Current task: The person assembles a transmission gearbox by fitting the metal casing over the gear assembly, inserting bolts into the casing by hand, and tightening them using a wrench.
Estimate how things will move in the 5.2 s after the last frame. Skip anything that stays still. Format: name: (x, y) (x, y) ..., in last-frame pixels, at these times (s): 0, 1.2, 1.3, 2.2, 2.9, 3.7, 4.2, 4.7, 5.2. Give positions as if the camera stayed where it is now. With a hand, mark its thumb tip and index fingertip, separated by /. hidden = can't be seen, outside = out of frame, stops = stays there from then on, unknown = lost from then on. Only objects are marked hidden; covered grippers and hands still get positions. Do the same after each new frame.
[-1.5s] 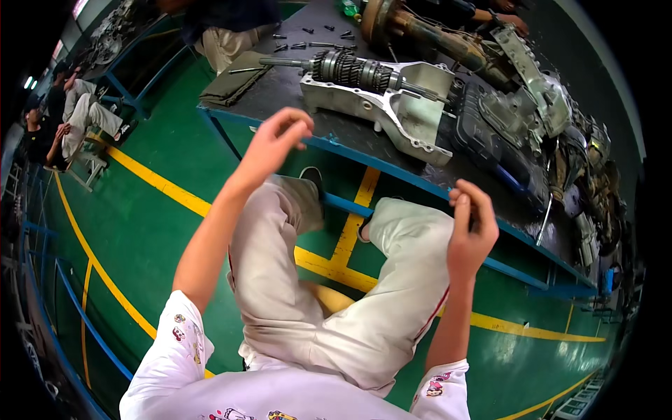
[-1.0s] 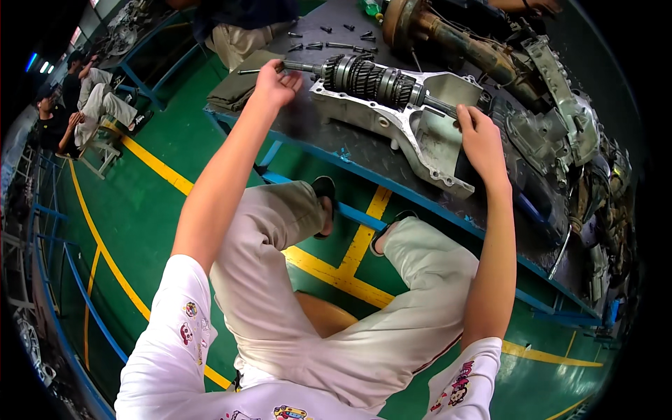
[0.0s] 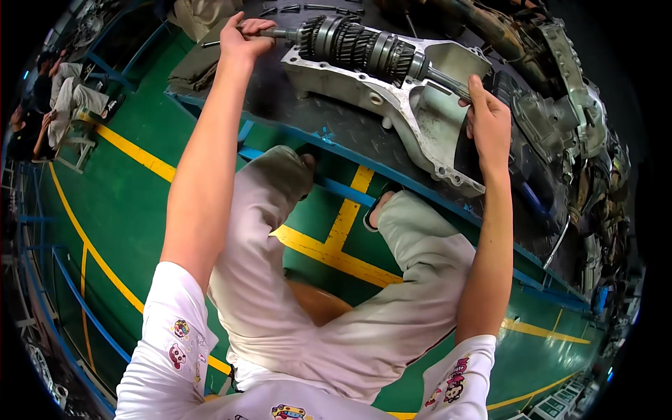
steel gear shaft assembly: (357, 48) (358, 51) (361, 52) (365, 54) (364, 54) (362, 54) (375, 45) stops
left hand: (244, 15)/(243, 30) (230, 20)/(239, 28) (235, 18)/(239, 32) (236, 24)/(245, 33) (235, 25)/(235, 38) (227, 23)/(232, 40) (169, 127)/(164, 104) (226, 310)/(225, 310) (187, 253)/(192, 252)
right hand: (473, 81)/(463, 105) (468, 87)/(465, 80) (472, 86)/(463, 86) (475, 98)/(472, 104) (472, 97)/(470, 99) (466, 97)/(467, 93) (512, 184)/(512, 176) (393, 302)/(389, 303) (387, 305)/(383, 305)

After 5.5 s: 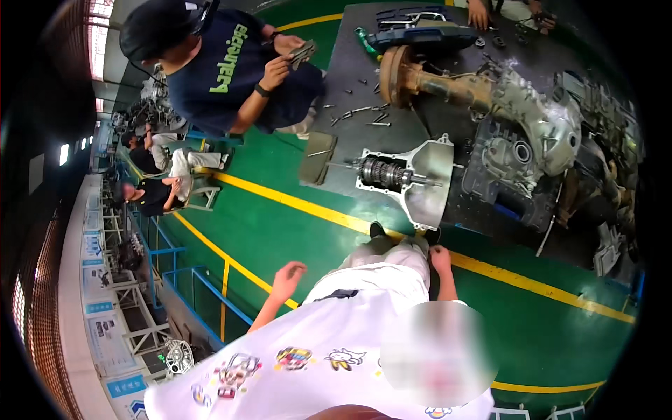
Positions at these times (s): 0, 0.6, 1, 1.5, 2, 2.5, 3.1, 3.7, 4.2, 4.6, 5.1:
silver gearbox casing half with shift rods: (540, 121) (540, 121) (540, 121) (540, 125) (536, 121) (543, 119) (430, 180) (387, 192) (392, 189) (371, 195) (362, 161)
left hand: (297, 272)/(299, 269) (382, 199)/(388, 201) (445, 167)/(447, 158) (506, 80)/(491, 83) (503, 68)/(494, 79) (500, 74)/(492, 76) (405, 110)/(402, 117) (404, 113)/(397, 116) (338, 150)/(348, 157) (314, 206)/(328, 207) (318, 215)/(337, 211)
right hand: (430, 250)/(428, 253) (456, 308)/(454, 308) (533, 221)/(533, 219) (569, 135)/(563, 141) (570, 119)/(563, 129) (585, 118)/(582, 124) (492, 215)/(479, 215) (405, 242)/(398, 241) (450, 201)/(446, 214) (413, 169)/(424, 194) (352, 149)/(383, 149)

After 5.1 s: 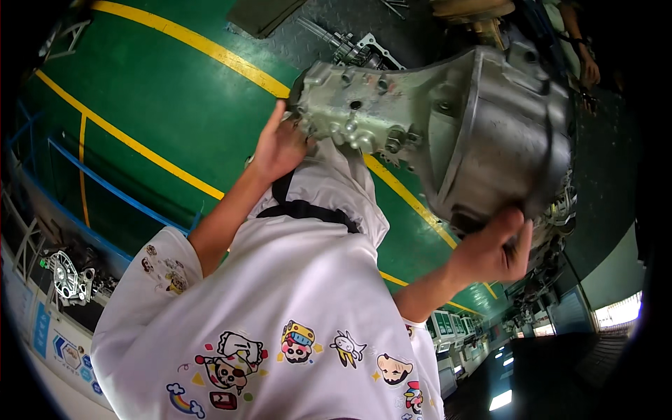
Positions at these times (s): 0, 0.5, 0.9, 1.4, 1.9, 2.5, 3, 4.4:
silver gearbox casing half with shift rods: (441, 121) (480, 179) (476, 178) (454, 192) (465, 206) (451, 182) (419, 127) (415, 108)
left hand: (276, 105)/(307, 106) (407, 197)/(415, 151) (329, 109)/(322, 119) (338, 118)/(317, 132) (353, 123)/(355, 120) (345, 79)/(350, 90) (369, 12)/(353, 23) (343, 18)/(326, 30)
right hand: (515, 206)/(516, 206) (511, 273)/(535, 260) (541, 260)/(535, 252) (528, 264)/(519, 252) (514, 305)/(491, 306) (518, 266)/(504, 256) (496, 176)/(482, 169) (486, 138)/(471, 139)

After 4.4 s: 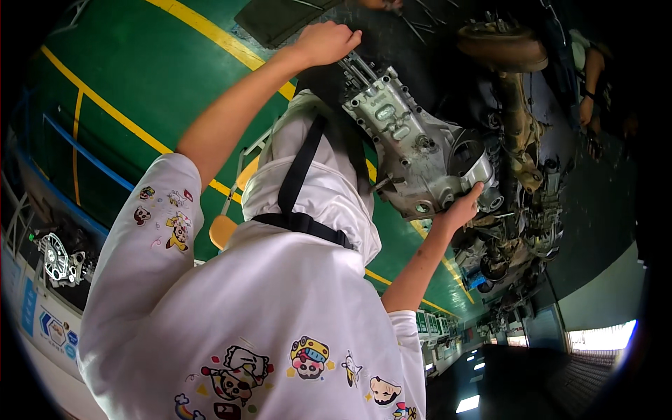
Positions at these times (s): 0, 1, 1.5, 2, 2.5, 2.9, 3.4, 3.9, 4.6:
silver gearbox casing half with shift rods: (418, 147) (423, 146) (422, 143) (418, 144) (411, 142) (409, 133) (409, 135) (428, 153) (407, 131)
left hand: (360, 37)/(340, 46) (281, 106)/(283, 101) (250, 130)/(250, 130) (273, 104)/(277, 102) (342, 123)/(345, 119) (359, 117)/(362, 118) (408, 182)/(398, 174) (468, 191)/(496, 179) (462, 182)/(494, 170)
right hand: (482, 185)/(467, 180) (484, 180)/(472, 175) (443, 198)/(437, 189) (436, 197)/(429, 192) (433, 195)/(426, 191) (428, 194)/(427, 191) (417, 203)/(413, 191) (412, 206)/(406, 201) (373, 199)/(382, 173)

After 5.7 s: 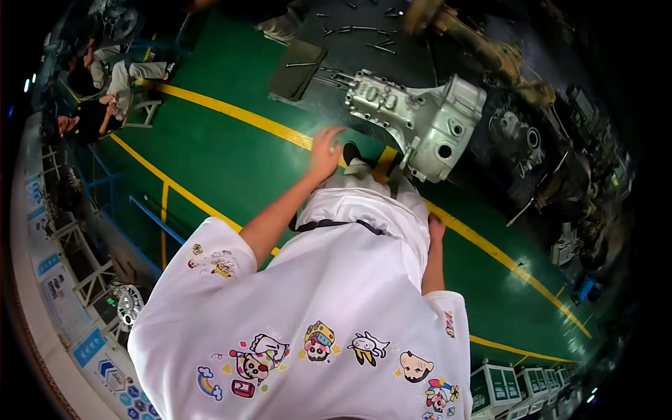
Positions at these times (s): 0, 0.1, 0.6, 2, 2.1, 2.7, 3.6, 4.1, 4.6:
bunch of long steel bolts: (364, 29) (364, 29) (364, 29) (344, 41) (333, 48) (326, 68) (309, 117) (344, 135) (428, 140)
left hand: (342, 146)/(345, 131) (304, 163)/(304, 158) (288, 196)/(292, 193) (269, 195)/(271, 190) (269, 194)/(270, 188) (276, 193)/(278, 188) (285, 81)/(293, 81) (317, 113)/(317, 115) (316, 111)/(325, 104)
right hand: (431, 210)/(432, 209) (414, 226)/(417, 227) (399, 199)/(399, 193) (342, 38)/(344, 32) (328, 47)/(330, 41) (299, 73)/(299, 71) (301, 111)/(311, 109) (328, 130)/(337, 124) (406, 123)/(407, 123)

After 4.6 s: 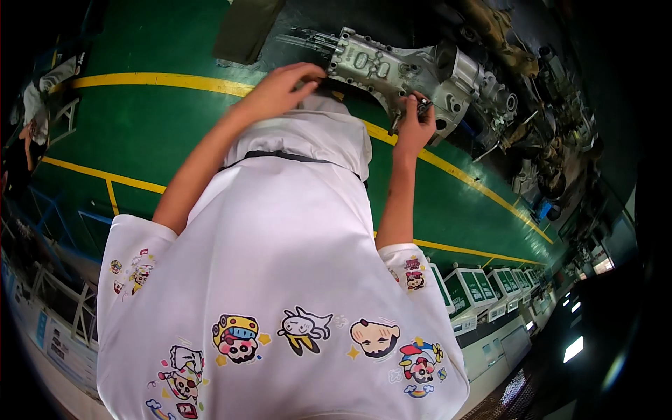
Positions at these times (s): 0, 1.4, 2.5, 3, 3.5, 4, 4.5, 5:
bunch of long steel bolts: (421, 106) (440, 90) (456, 72) (449, 76) (446, 80) (439, 78) (392, 55) (344, 37)
left hand: (315, 86)/(324, 75) (231, 127)/(234, 124) (232, 132)/(236, 129) (232, 133)/(236, 130) (233, 133)/(235, 130) (233, 131)/(235, 129) (236, 133)/(238, 130) (235, 139)/(239, 137)
right hand: (413, 98)/(411, 96) (431, 82)/(437, 82) (447, 66)/(459, 66) (441, 71)/(453, 69) (440, 75)/(452, 70) (434, 79)/(444, 70) (381, 57)/(381, 44) (362, 37)/(363, 37)

